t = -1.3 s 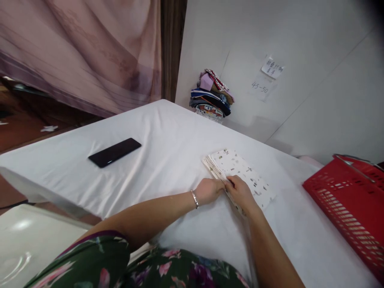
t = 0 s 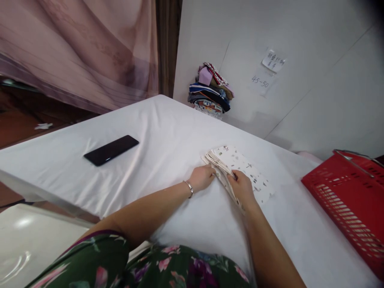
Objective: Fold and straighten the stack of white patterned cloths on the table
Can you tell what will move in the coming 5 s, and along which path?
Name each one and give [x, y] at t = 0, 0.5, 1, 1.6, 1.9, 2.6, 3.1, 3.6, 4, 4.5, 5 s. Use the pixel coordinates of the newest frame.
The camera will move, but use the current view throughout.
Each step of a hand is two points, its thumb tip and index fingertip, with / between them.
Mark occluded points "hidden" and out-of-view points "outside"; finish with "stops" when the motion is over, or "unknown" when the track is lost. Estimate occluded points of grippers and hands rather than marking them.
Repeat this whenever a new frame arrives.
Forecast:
left hand: [213, 176]/[216, 176] [217, 174]/[217, 176] [214, 176]/[214, 177] [214, 175]/[215, 176] [212, 173]/[213, 172] [222, 175]/[223, 174] [223, 175]/[223, 174] [222, 177]/[222, 173] [222, 170]/[222, 173] stops
right hand: [231, 175]/[229, 173] [229, 176]/[228, 174] [225, 179]/[225, 178] [219, 182]/[223, 172] [223, 180]/[224, 174] [223, 178]/[225, 178] [228, 173]/[227, 173] [225, 176]/[224, 174] [220, 183]/[220, 174] [226, 175]/[224, 164] [223, 164]/[222, 154]

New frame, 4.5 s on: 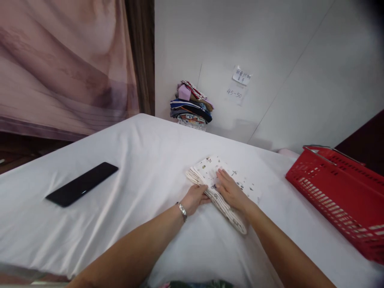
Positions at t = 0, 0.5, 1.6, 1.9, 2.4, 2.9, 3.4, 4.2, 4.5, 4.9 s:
stack of folded white patterned cloths: [224, 189] [223, 190] [221, 187] [222, 188] [224, 191] [231, 197] [230, 197] [227, 195] stops
left hand: [210, 185]/[212, 186] [211, 185]/[211, 185] [209, 186]/[209, 185] [209, 186]/[210, 186] [209, 188]/[212, 188] [214, 194]/[214, 191] [194, 175]/[198, 177] [195, 176]/[196, 178] stops
right hand: [217, 187]/[213, 177] [212, 177]/[210, 166] [229, 179]/[227, 171] [242, 182]/[243, 175] [259, 206]/[253, 204] [257, 212]/[260, 202] unknown

